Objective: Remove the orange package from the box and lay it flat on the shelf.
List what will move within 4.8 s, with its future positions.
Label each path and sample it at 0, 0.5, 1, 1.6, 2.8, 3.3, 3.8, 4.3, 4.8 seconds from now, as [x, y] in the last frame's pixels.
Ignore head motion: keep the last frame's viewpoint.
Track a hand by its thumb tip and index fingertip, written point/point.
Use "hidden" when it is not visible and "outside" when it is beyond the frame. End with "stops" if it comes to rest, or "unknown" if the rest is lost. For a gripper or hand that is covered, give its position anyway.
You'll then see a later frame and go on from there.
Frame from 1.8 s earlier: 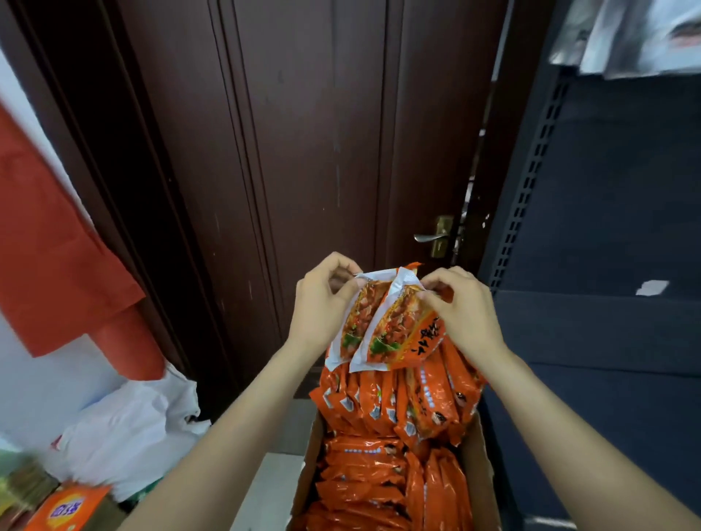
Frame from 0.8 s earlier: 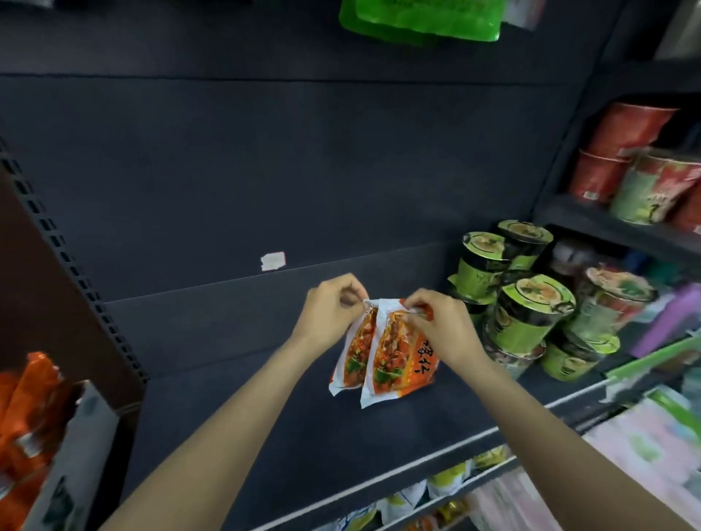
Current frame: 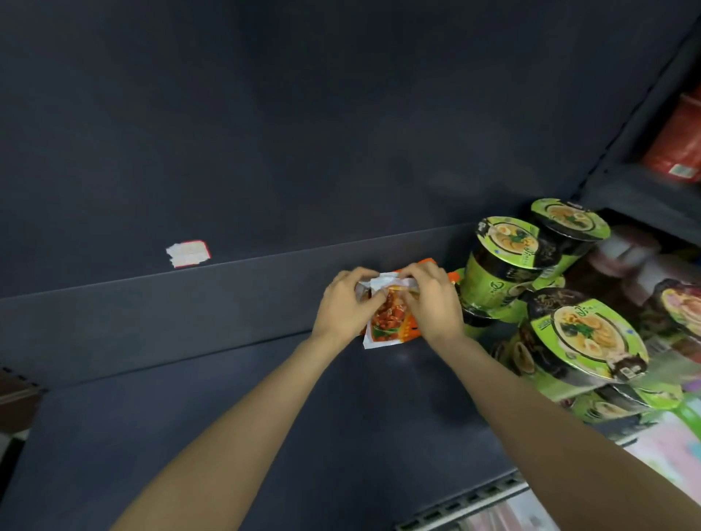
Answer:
orange noodle packet: [378, 304] [373, 300] [359, 308] [342, 318] [342, 318] [342, 318] hidden hidden hidden
orange noodle packet: [401, 311] [397, 309] [399, 290] stops
orange noodle packet: hidden hidden hidden hidden outside outside [180, 385] [335, 354] [360, 343]
orange noodle packet: hidden hidden hidden hidden outside outside [265, 369] [396, 329] [390, 310]
left hand: [381, 291]/[380, 278] [365, 286]/[366, 265] [310, 336]/[306, 324] outside outside outside [77, 330]/[70, 338] [299, 303]/[296, 308] [323, 316]/[323, 319]
right hand: [404, 296]/[401, 280] [400, 285]/[393, 257] [336, 328]/[327, 311] outside outside outside [288, 351]/[264, 329] [425, 305]/[404, 297] [420, 309]/[412, 297]

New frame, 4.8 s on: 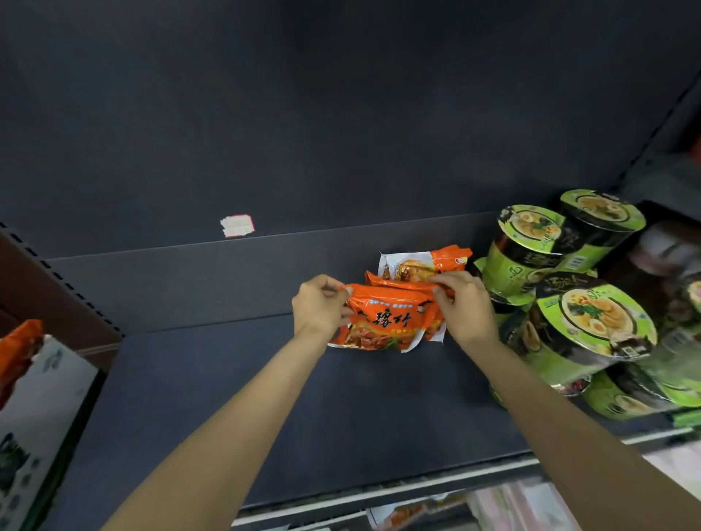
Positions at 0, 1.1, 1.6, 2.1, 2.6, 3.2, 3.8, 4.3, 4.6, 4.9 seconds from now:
orange noodle packet: [381, 320] [424, 303] stops
orange noodle packet: hidden hidden hidden outside outside outside [339, 393] [338, 387] [336, 393] [341, 404]
orange noodle packet: hidden hidden outside outside outside [236, 402] [433, 350] [411, 330] [406, 326] [411, 337]
left hand: [346, 287]/[345, 289] [254, 304]/[255, 287] outside outside outside [107, 358]/[103, 300] [342, 339]/[347, 299] [346, 335]/[349, 299] [348, 340]/[348, 303] [350, 342]/[346, 309]
right hand: [437, 288]/[431, 278] [313, 307]/[297, 295] outside outside outside [255, 362]/[226, 363] [464, 316]/[441, 319] [422, 302]/[417, 264] [417, 325]/[409, 274] [446, 333]/[414, 279]

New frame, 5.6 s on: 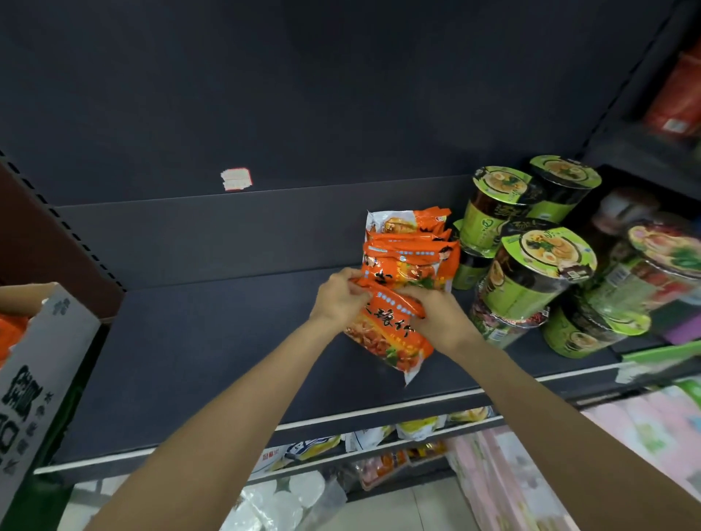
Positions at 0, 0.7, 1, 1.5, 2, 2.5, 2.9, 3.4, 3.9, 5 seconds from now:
orange noodle packet: [387, 328] [403, 307] [402, 303] [413, 288] stops
orange noodle packet: hidden hidden hidden hidden hidden hidden outside outside outside [352, 339]
orange noodle packet: hidden hidden hidden hidden hidden outside outside outside [91, 318] [403, 312]
left hand: [370, 294]/[364, 274] [378, 295]/[373, 272] [354, 286]/[352, 270] [55, 312]/[62, 298] outside outside outside outside outside [326, 279]/[325, 293]
right hand: [412, 315]/[390, 285] [430, 302]/[421, 269] [395, 297]/[388, 275] [132, 315]/[123, 301] outside outside outside outside [52, 273]/[21, 271] [396, 295]/[397, 276]

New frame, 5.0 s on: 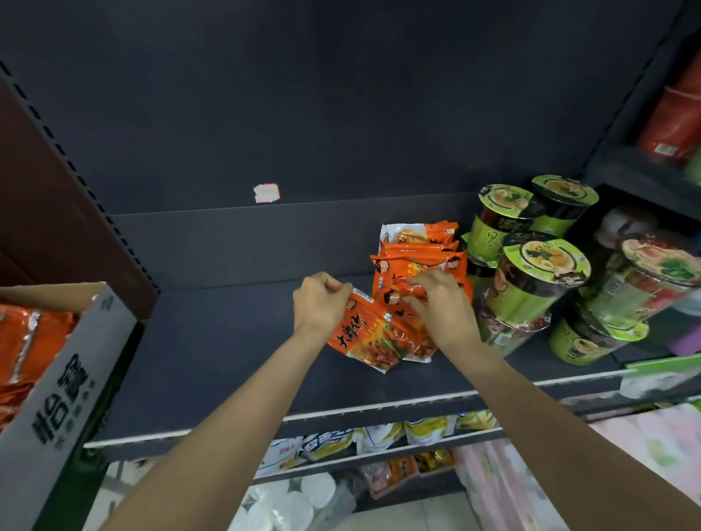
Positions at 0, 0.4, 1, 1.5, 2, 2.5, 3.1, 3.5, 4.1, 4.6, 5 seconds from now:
orange noodle packet: [369, 333] [391, 346] [427, 342] [438, 357] [437, 320] stops
orange noodle packet: hidden hidden hidden hidden hidden hidden outside outside outside [297, 359] [381, 368]
orange noodle packet: hidden hidden hidden hidden hidden hidden outside outside [16, 308] [363, 352] [423, 357]
left hand: [346, 281]/[345, 293] [358, 293]/[356, 303] [402, 309]/[397, 313] [387, 306]/[383, 297] [134, 317]/[134, 306] outside outside outside outside [279, 305]/[284, 311] [370, 326]/[373, 328]
right hand: [409, 297]/[409, 280] [405, 316]/[414, 296] [450, 323]/[441, 293] [420, 315]/[419, 289] [195, 319]/[186, 307] outside outside outside [30, 259]/[12, 262] [392, 314]/[380, 315] [455, 326]/[444, 317]

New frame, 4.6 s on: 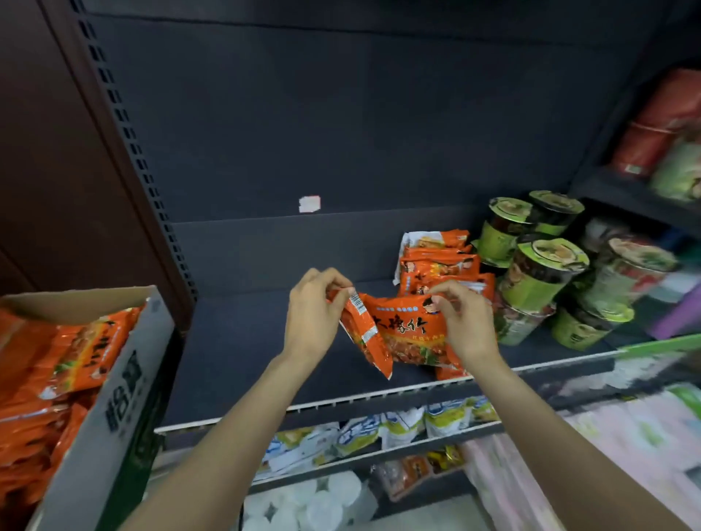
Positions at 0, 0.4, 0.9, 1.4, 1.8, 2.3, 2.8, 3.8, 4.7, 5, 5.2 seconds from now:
orange noodle packet: [364, 332] [418, 345] [414, 342] [418, 345] [421, 349] [420, 344] [415, 341] [359, 278] [375, 296] stops
orange noodle packet: [410, 330] [459, 336] [454, 333] [457, 332] [463, 337] [467, 340] [471, 338] [449, 315] stops
left hand: [346, 288]/[353, 291] [413, 309]/[417, 310] [412, 306]/[418, 307] [418, 309]/[425, 310] [426, 312]/[431, 313] [427, 306]/[432, 306] [421, 298]/[425, 299] [344, 243]/[342, 240] [233, 261]/[231, 254] [64, 310]/[66, 303] outside
right hand: [437, 295]/[426, 296] [481, 308]/[470, 301] [471, 331]/[469, 299] [479, 336]/[470, 308] [488, 343]/[474, 313] [477, 331]/[468, 316] [457, 321]/[452, 296] [369, 243]/[365, 235] [272, 267]/[259, 257] [135, 295]/[125, 288] [63, 320]/[60, 306]

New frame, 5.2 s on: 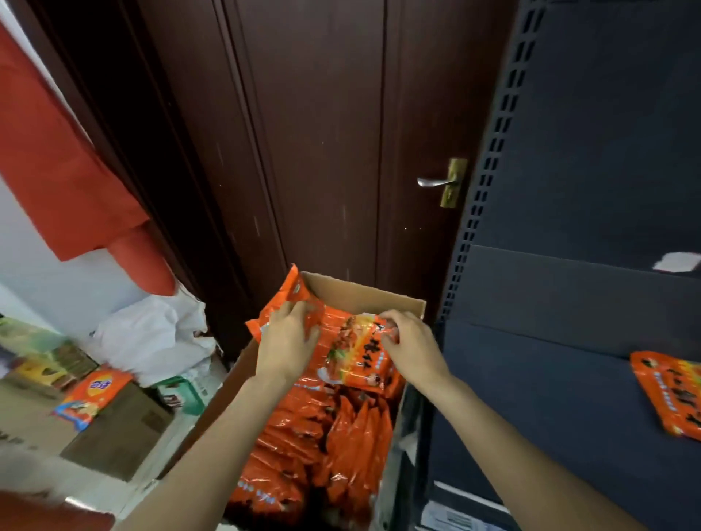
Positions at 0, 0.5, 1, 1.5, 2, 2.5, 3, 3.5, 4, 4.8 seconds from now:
orange noodle packet: [674, 392] [674, 392] [674, 392] [674, 392] [674, 392] [674, 392] [674, 392] [674, 392] [674, 392] [668, 406]
orange noodle packet: [283, 307] [296, 312] [311, 323] [313, 279] [494, 301] [558, 357] [555, 352] [574, 346] [599, 355] [590, 348]
orange noodle packet: [364, 350] [358, 350] [362, 356] [363, 307] [573, 338] [669, 372] [619, 347] [636, 344] [661, 326] [661, 326]
left hand: [315, 324]/[312, 305] [281, 319]/[280, 292] [290, 312]/[297, 296] [290, 273]/[294, 260] [492, 279]/[502, 264] [572, 335]/[572, 325] [567, 347]/[573, 331] [581, 356]/[609, 317] [634, 352]/[635, 316] [621, 348]/[640, 302]
right hand: [381, 330]/[376, 312] [343, 342]/[355, 311] [378, 330]/[378, 306] [379, 286]/[372, 279] [620, 308]/[604, 300] [696, 346]/[681, 335] [645, 334]/[635, 318] [634, 356]/[645, 315] [700, 354]/[681, 318] [677, 405]/[673, 360]

